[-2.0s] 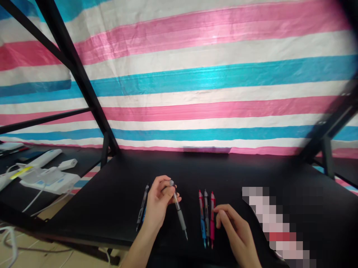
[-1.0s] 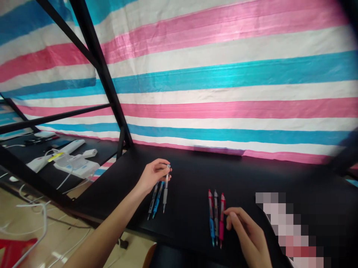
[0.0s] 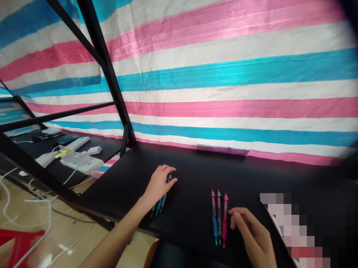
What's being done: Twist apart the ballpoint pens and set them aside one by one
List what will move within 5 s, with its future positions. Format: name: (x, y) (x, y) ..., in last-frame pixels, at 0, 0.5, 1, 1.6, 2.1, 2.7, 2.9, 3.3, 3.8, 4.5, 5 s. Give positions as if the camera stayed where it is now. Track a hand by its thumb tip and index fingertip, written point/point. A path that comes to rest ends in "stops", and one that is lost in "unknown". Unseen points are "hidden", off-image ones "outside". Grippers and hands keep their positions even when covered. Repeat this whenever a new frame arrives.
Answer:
red ballpoint pen with blue grip: (214, 216) (214, 216) (201, 212) (209, 203) (211, 204) (211, 206) (210, 204) stops
left hand: (175, 179)/(178, 172) (202, 209)/(217, 213) (193, 203)/(207, 207) (199, 201)/(206, 203) (202, 202)/(199, 197) (203, 203)/(197, 200) (202, 200)/(197, 199) (202, 200)/(197, 199) (201, 200)/(197, 199) stops
right hand: (235, 213)/(230, 217) (245, 207)/(237, 211) (241, 206)/(234, 210) (230, 210)/(223, 212) (231, 208)/(228, 221) (228, 212)/(224, 223) (227, 213)/(220, 215) (229, 208)/(227, 223) (229, 208)/(228, 221) (229, 209)/(228, 218) (229, 208)/(227, 216)

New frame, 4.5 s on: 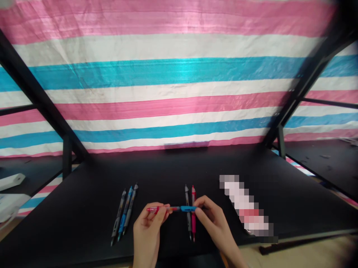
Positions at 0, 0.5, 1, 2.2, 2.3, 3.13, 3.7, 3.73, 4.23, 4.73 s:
right hand: (194, 206)/(195, 215) (194, 205)/(194, 213) (194, 208)/(193, 208) (202, 207)/(204, 210) (197, 210)/(199, 212) (194, 212)/(191, 204) (193, 212)/(192, 222) (192, 213)/(190, 215) (193, 212)/(191, 209) (193, 215)/(195, 230)

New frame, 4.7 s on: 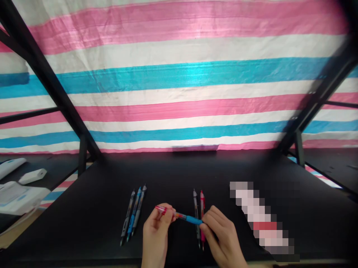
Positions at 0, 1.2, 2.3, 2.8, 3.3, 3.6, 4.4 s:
red ballpoint pen with blue grip: (180, 216) (149, 218) (142, 211) (146, 208) (144, 213) stops
gray-grip ballpoint pen: (197, 216) (197, 216) (197, 216) (197, 216) (197, 216) (197, 216) (190, 211)
left hand: (172, 209)/(170, 208) (145, 196)/(142, 189) (146, 189)/(142, 182) (154, 188)/(152, 179) (154, 192)/(155, 186) (171, 202)/(177, 195) (179, 210)/(186, 209)

